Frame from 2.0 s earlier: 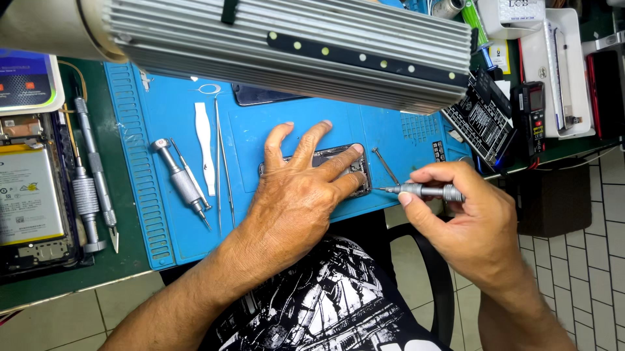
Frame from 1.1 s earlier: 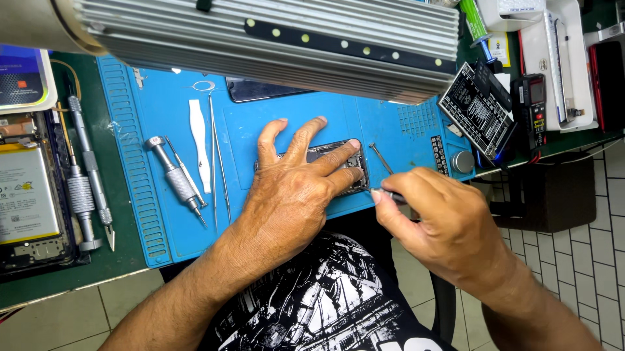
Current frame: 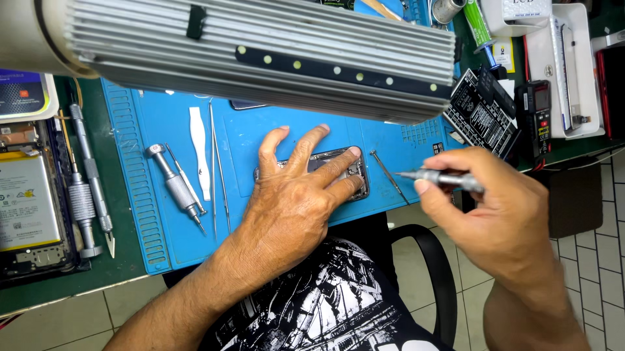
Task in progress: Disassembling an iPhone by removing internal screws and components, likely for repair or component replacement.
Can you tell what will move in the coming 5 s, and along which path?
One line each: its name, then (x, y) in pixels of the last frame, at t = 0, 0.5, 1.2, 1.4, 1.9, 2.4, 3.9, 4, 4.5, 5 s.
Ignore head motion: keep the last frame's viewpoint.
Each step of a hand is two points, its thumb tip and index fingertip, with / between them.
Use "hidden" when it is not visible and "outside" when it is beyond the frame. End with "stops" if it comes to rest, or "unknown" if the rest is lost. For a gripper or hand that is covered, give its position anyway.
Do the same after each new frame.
ribbed grey precision screwdriver: (441, 178) (472, 173) (459, 150) (458, 150) (435, 206) (414, 213) (419, 208) stops
left hand: (326, 191)/(357, 181) (346, 196)/(363, 178) (361, 198)/(366, 173) (360, 198)/(367, 172) (350, 184)/(360, 178) (342, 189)/(356, 180) (345, 190)/(362, 187) (343, 194)/(361, 187) (341, 185)/(349, 184) (349, 188)/(348, 184)
right hand: (420, 181)/(431, 162) (459, 164)/(474, 162) (448, 142)/(462, 139) (446, 142)/(461, 139) (420, 206)/(432, 198) (400, 209)/(413, 205) (398, 207)/(414, 199) (402, 209)/(418, 200) stops

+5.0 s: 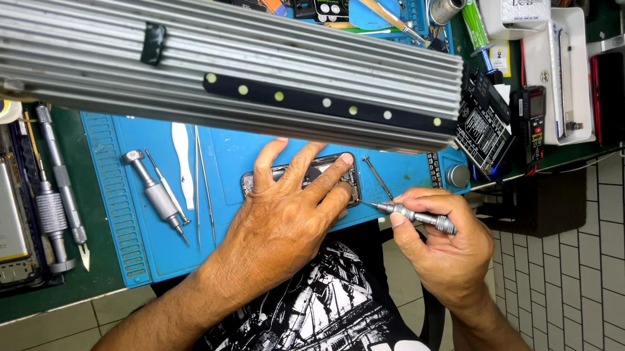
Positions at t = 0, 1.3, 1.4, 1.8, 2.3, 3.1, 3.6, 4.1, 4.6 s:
ribbed grey precision screwdriver: (414, 215) (414, 210) (413, 208) (411, 205) (409, 204) (405, 204) (407, 204) (402, 209) (397, 209)
left hand: (342, 199)/(341, 194) (336, 200)/(339, 195) (325, 197)/(338, 196) (312, 198)/(337, 193) stops
right hand: (394, 215)/(413, 208) (392, 207)/(417, 199) (392, 204)/(417, 196) (390, 198)/(412, 193) (390, 197)/(411, 195) (386, 197)/(405, 193) (388, 196)/(408, 192) (381, 200)/(399, 197) (369, 208)/(385, 198)

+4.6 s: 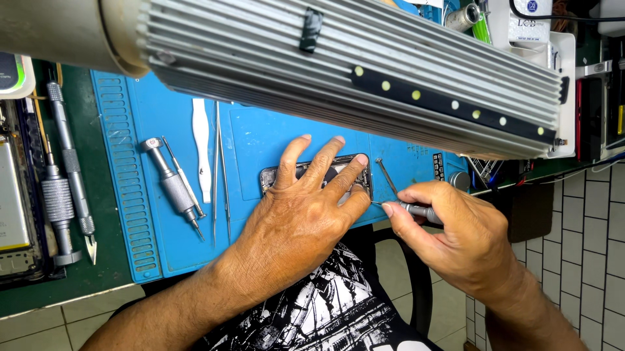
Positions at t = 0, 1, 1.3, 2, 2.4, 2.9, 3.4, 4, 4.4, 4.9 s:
ribbed grey precision screwdriver: (415, 210) (414, 207) (415, 204) (472, 195) (466, 192) (459, 190) (456, 193) (455, 193) (455, 193) (461, 195)
left hand: (337, 198)/(358, 191) (331, 198)/(358, 193) (334, 200)/(359, 193) (359, 200)/(385, 192) (357, 200)/(382, 191) (359, 205)/(386, 182) (363, 204)/(380, 179) (372, 197)/(385, 176) (378, 200)/(387, 173) (381, 209)/(383, 174)
right hand: (387, 208)/(405, 199) (393, 214)/(404, 178) (394, 213)/(403, 168) (459, 187)/(494, 160) (456, 185)/(484, 166) (452, 185)/(478, 167) (449, 188)/(475, 169) (448, 187)/(474, 168) (450, 188)/(475, 169) (458, 190)/(482, 173)

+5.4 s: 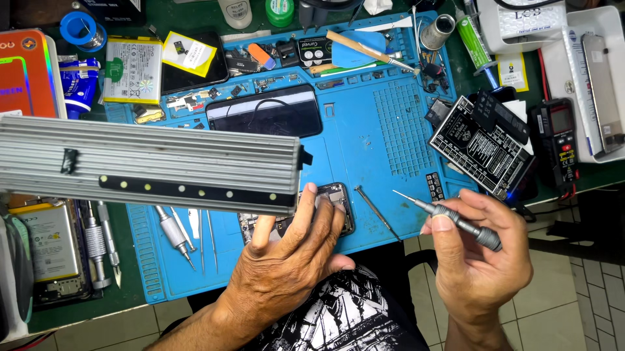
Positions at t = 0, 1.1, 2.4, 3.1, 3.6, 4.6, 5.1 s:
ribbed grey precision screwdriver: (453, 218) (452, 206) (397, 193) stops
smooth silver precision screwdriver with flat cap: (171, 229) (171, 229) (171, 229) (250, 228) (336, 227) (447, 170) (448, 167)
left hand: (359, 260)/(336, 207) (356, 259)/(337, 212) (340, 276)/(307, 230) (333, 237)/(329, 226) (351, 267)/(336, 216) (354, 258)/(337, 207) (353, 257)/(336, 210)
right hand: (440, 214)/(468, 195) (436, 204)/(459, 199) (367, 197)/(369, 195) (169, 227)/(152, 191) (315, 254)/(338, 180) (429, 165)/(452, 163) (432, 162)/(454, 159)

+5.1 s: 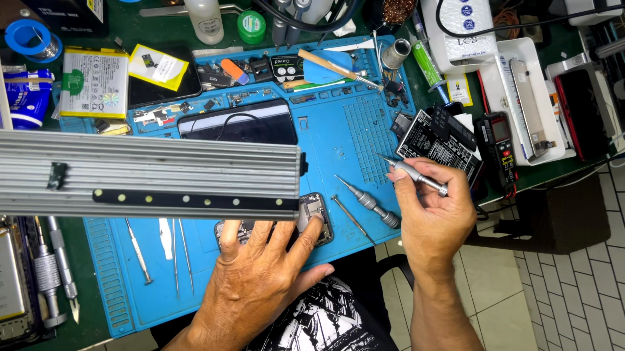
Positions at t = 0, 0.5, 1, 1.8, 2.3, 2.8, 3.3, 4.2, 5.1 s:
smooth silver precision screwdriver with flat cap: (413, 174) (390, 229) (382, 237) (382, 238) (380, 238) (378, 235) (380, 234) (377, 249) (377, 234)
right hand: (399, 169)/(419, 166) (376, 233)/(390, 221) (368, 235)/(384, 227) (369, 236)/(384, 228) (366, 236)/(381, 227) (364, 230)/(378, 227) (365, 229)/(378, 227) (365, 249)/(382, 242) (363, 229)/(376, 228)

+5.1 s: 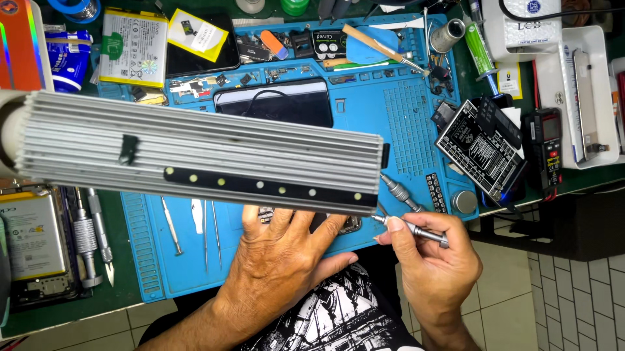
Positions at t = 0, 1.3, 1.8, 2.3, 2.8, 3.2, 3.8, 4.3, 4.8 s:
smooth silver precision screwdriver with flat cap: (407, 227) (402, 224) (404, 225) (405, 225) (404, 225) (404, 224) (402, 224) (386, 215) (370, 215)
right hand: (394, 221)/(408, 221) (390, 217)/(404, 219) (388, 219)/(405, 219) (389, 218)/(406, 218) (388, 218)/(405, 217) (387, 218)/(405, 217) (384, 217)/(402, 216) (356, 212)/(392, 219) (366, 223)/(383, 223)

